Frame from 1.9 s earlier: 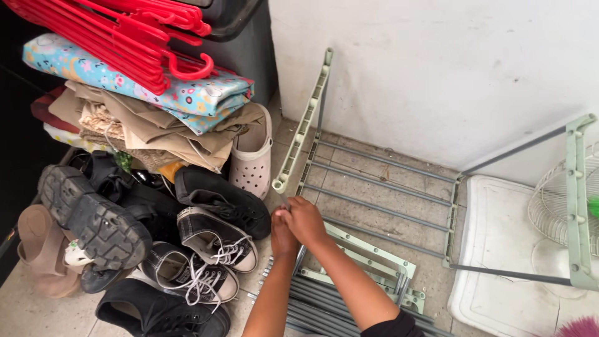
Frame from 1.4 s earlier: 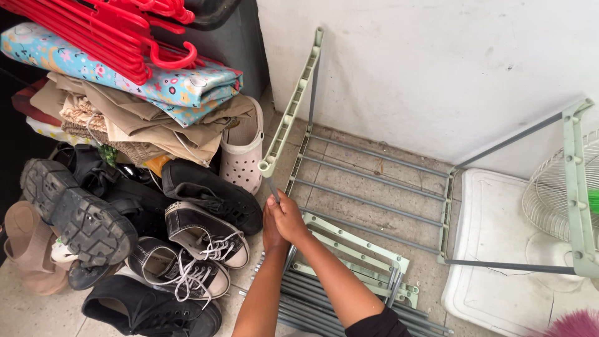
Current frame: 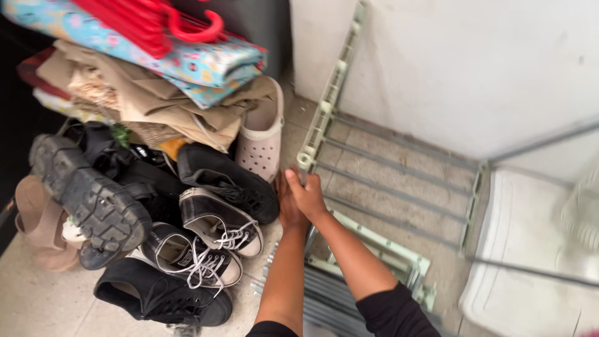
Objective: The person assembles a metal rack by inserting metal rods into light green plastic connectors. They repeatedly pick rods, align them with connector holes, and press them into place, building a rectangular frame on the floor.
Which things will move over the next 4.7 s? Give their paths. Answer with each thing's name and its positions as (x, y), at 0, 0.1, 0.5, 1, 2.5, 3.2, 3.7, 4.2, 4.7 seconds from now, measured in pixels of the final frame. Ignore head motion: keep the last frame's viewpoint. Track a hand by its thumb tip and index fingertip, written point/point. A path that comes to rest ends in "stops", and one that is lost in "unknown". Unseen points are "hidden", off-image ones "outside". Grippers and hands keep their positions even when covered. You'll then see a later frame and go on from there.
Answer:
left hand: (307, 187)/(292, 169) (308, 187)/(293, 167) (306, 183)/(293, 168) (309, 186)/(296, 168) (308, 183)/(294, 164) (311, 186)/(301, 166) (314, 187)/(300, 167) (313, 188)/(306, 168) (314, 185)/(300, 165)
right hand: (290, 175)/(293, 186) (292, 175)/(301, 193) (293, 172)/(300, 184) (288, 181)/(310, 189) (294, 168)/(308, 187) (289, 184)/(302, 187) (295, 182)/(315, 193) (289, 188)/(305, 187) (290, 184)/(313, 187)

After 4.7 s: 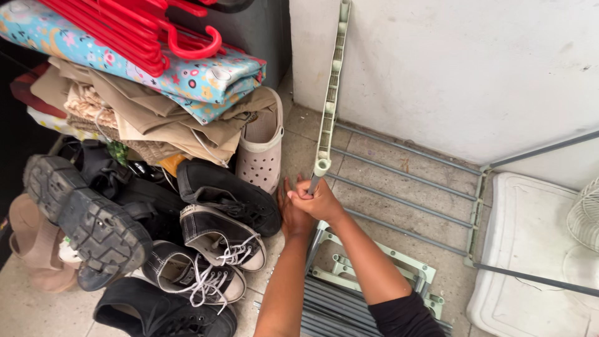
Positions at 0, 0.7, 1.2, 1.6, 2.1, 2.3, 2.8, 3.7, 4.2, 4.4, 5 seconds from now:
metal rack with gray rods and green connectors: (399, 188) (402, 187) (388, 181) (394, 182) (402, 186) (405, 188) (402, 190) (399, 192) (400, 188) (395, 191) (405, 195)
U-shaped side frame, green connector with two rods: (562, 215) (576, 222) (589, 194) (595, 192) (588, 188) (598, 187) outside outside (590, 182) (598, 174) (598, 185)
left hand: (313, 194)/(299, 175) (310, 193)/(301, 174) (313, 194)/(285, 174) (310, 203)/(288, 182) (388, 240)/(383, 227) (463, 277)/(468, 255) (463, 264)/(454, 256) (460, 263)/(458, 262) (450, 266)/(454, 260) (461, 277)/(450, 263) (463, 271)/(460, 260)
right hand: (290, 195)/(313, 198) (289, 198)/(306, 201) (467, 272)/(483, 272) (502, 263)/(504, 257) (500, 261)/(485, 259) (506, 266)/(493, 266) (504, 264)/(491, 266) (509, 261)/(496, 266) (480, 253)/(492, 281) (475, 258)/(495, 282) (495, 256)/(492, 281)

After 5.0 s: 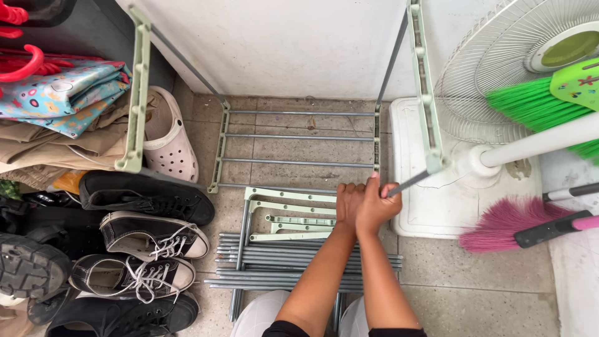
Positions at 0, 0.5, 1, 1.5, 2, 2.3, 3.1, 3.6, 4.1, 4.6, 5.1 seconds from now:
metal rack with gray rods and green connectors: (299, 150) (294, 151) (293, 153) (284, 149) (274, 147) (260, 154) (265, 162) (272, 166) (274, 170) (267, 170) (283, 180)
U-shaped side frame, green connector with two rods: (425, 86) (428, 74) (438, 83) (442, 78) (449, 81) (435, 68) (429, 73) (418, 66) (407, 71) (402, 66) (417, 75)
left hand: (372, 198)/(368, 190) (371, 204)/(363, 191) (363, 202)/(362, 187) (368, 205)/(358, 179) (361, 196)/(354, 173) (354, 207)/(344, 183) (356, 220)/(345, 194) (358, 210)/(351, 200) (361, 222)/(350, 219) (359, 223)/(347, 215) (366, 242)/(352, 231)
right hand: (376, 174)/(380, 196) (364, 183)/(381, 198) (375, 174)/(378, 197) (367, 186)/(384, 202) (363, 183)/(378, 202) (355, 185)/(371, 205) (354, 197)/(374, 211) (354, 192)/(365, 198) (346, 205)/(370, 214) (345, 199)/(367, 209) (343, 207)/(358, 213)

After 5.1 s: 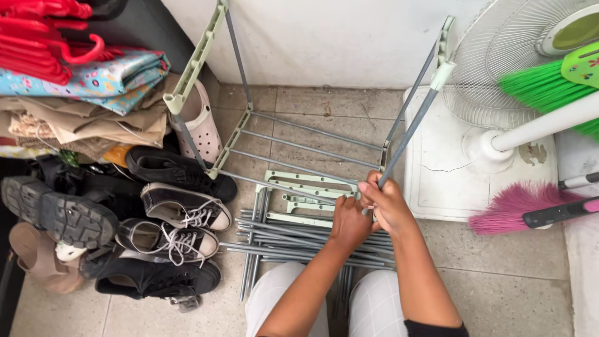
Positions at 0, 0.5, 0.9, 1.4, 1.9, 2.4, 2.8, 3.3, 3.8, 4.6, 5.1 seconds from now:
metal rack with gray rods and green connectors: (304, 159) (303, 159) (305, 158) (302, 184) (296, 202) (295, 206) (294, 206) (296, 213) (298, 218) (305, 226) (294, 232)
U-shaped side frame, green connector with two rods: (442, 54) (454, 77) (473, 101) (502, 149) (495, 167) (469, 167) (524, 109) (520, 109) (530, 123) (549, 114) (539, 145)
left hand: (383, 222)/(369, 211) (377, 238)/(361, 194) (350, 237)/(346, 188) (393, 164)/(387, 146) (387, 166)/(380, 163) (382, 168)/(379, 167) (387, 167)/(378, 169) (387, 169)/(377, 170) (385, 174)/(381, 167) (394, 178)/(392, 175) (396, 199)/(386, 199)
right hand: (361, 184)/(376, 190) (396, 126)/(406, 120) (418, 112)/(408, 121) (416, 127)/(408, 134) (409, 135)/(401, 141) (381, 128)/(394, 146) (376, 142)/(395, 146) (389, 136)/(393, 149) (394, 133)/(392, 149) (411, 128)/(403, 151) (405, 159)/(410, 173)

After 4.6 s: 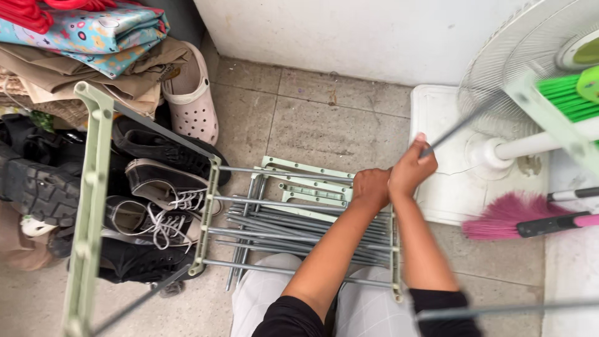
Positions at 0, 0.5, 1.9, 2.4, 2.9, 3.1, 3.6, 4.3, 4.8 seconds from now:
metal rack with gray rods and green connectors: (299, 223) (287, 228) (291, 240) (299, 253) (293, 232) (293, 220) (307, 178) (311, 171) (311, 172)
U-shaped side frame, green connector with two rods: (564, 136) (549, 166) (562, 183) (553, 149) (567, 130) (578, 127) outside (561, 70) (555, 78)
left hand: (395, 182)/(392, 179) (394, 203)/(383, 202) (392, 203)/(384, 204) (389, 196)/(386, 193) (398, 197)/(385, 199) (394, 191)/(389, 191) (396, 166)/(388, 144) (339, 218)/(319, 233) (345, 236)/(317, 245)
right hand: (421, 134)/(409, 156) (411, 165)/(413, 179) (403, 164)/(405, 185) (409, 154)/(402, 176) (398, 159)/(409, 179) (410, 140)/(409, 165) (440, 116)/(434, 139) (418, 109)/(416, 114) (404, 127)/(409, 116)

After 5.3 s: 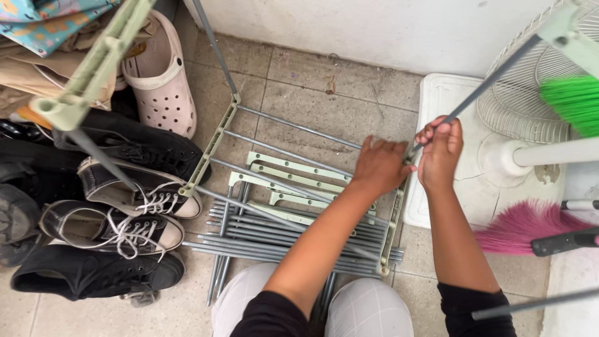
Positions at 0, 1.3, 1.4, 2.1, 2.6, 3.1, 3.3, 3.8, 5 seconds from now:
metal rack with gray rods and green connectors: (304, 180) (296, 203) (296, 203) (291, 205) (297, 214) (286, 223) (284, 224) (286, 224) (208, 271)
U-shaped side frame, green connector with two rods: (578, 51) (586, 72) (585, 47) (516, 46) (466, 47) outside outside (379, 137) (430, 204)
left hand: (415, 169)/(403, 152) (428, 199)/(411, 193) (427, 197)/(413, 188) (411, 176)/(399, 172) (415, 183)/(399, 187) (395, 221)/(377, 222) (399, 215)/(380, 215) (293, 242)/(296, 225) (17, 295)/(55, 295)
right hand: (445, 123)/(436, 127) (474, 144)/(448, 164) (472, 142)/(449, 161) (467, 116)/(444, 130) (430, 122)/(430, 132) (490, 79)/(508, 93) (424, 127)/(439, 139) (387, 192)/(398, 206) (457, 301)/(449, 302)

